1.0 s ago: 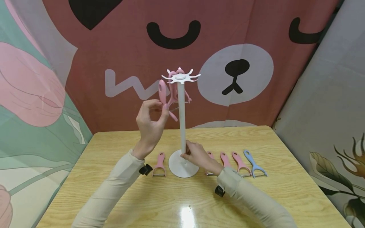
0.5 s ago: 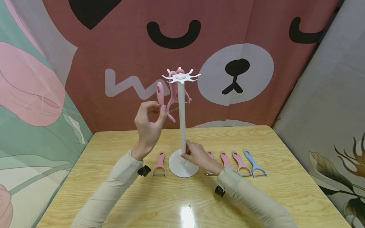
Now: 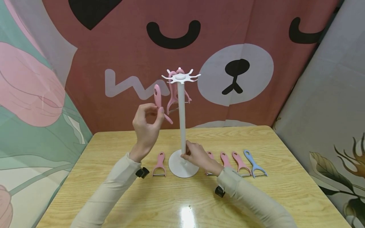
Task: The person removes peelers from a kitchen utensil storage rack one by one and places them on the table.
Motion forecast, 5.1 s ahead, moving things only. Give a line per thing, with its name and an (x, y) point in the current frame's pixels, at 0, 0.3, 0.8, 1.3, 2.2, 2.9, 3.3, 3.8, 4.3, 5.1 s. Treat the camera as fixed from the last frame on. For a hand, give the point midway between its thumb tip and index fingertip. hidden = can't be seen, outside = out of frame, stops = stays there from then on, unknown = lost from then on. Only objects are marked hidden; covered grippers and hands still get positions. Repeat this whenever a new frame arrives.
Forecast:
pink peeler: (160, 105) (158, 107) (157, 110) (156, 112) (155, 114) (151, 116) (151, 118) (149, 120) (144, 123) (143, 127)
left hand: (160, 108) (159, 110) (158, 113) (158, 114) (157, 116) (154, 119) (152, 121) (150, 123) (146, 126) (145, 130)

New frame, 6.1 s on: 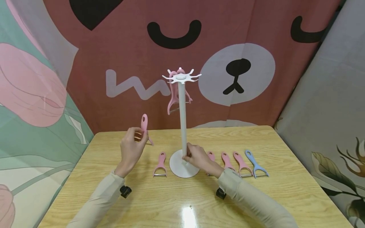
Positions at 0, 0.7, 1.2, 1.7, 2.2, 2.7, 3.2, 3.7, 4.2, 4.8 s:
pink peeler: (144, 130) (144, 134) (144, 137) (145, 139) (145, 146) (145, 151) (146, 154) (147, 159) (147, 162) (148, 163)
left hand: (145, 133) (145, 136) (146, 137) (146, 140) (146, 145) (146, 149) (147, 153) (148, 157) (149, 159) (150, 161)

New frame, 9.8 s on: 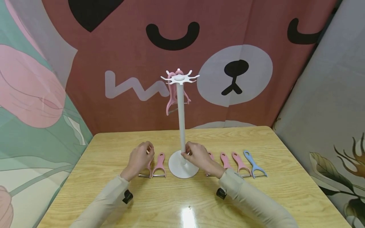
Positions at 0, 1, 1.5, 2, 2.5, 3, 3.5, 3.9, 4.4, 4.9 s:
left hand: (154, 150) (155, 145) (154, 140) (157, 133) (158, 125) (159, 114) (162, 105) (166, 99) (170, 93) (171, 94)

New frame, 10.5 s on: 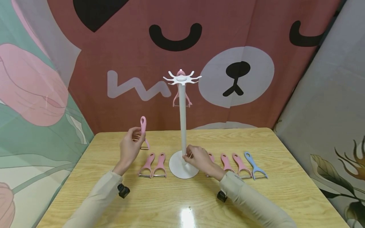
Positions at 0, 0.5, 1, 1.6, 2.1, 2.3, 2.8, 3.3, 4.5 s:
pink peeler: (143, 134) (140, 143) (138, 148) (136, 155) (135, 159) (135, 160) (135, 162) stops
left hand: (144, 131) (141, 139) (139, 145) (137, 152) (136, 157) (136, 159) (135, 161) (135, 162) (135, 156)
right hand: (186, 156) (186, 156) (186, 157) (186, 157) (186, 157) (186, 157) (186, 157) (185, 155) (183, 149)

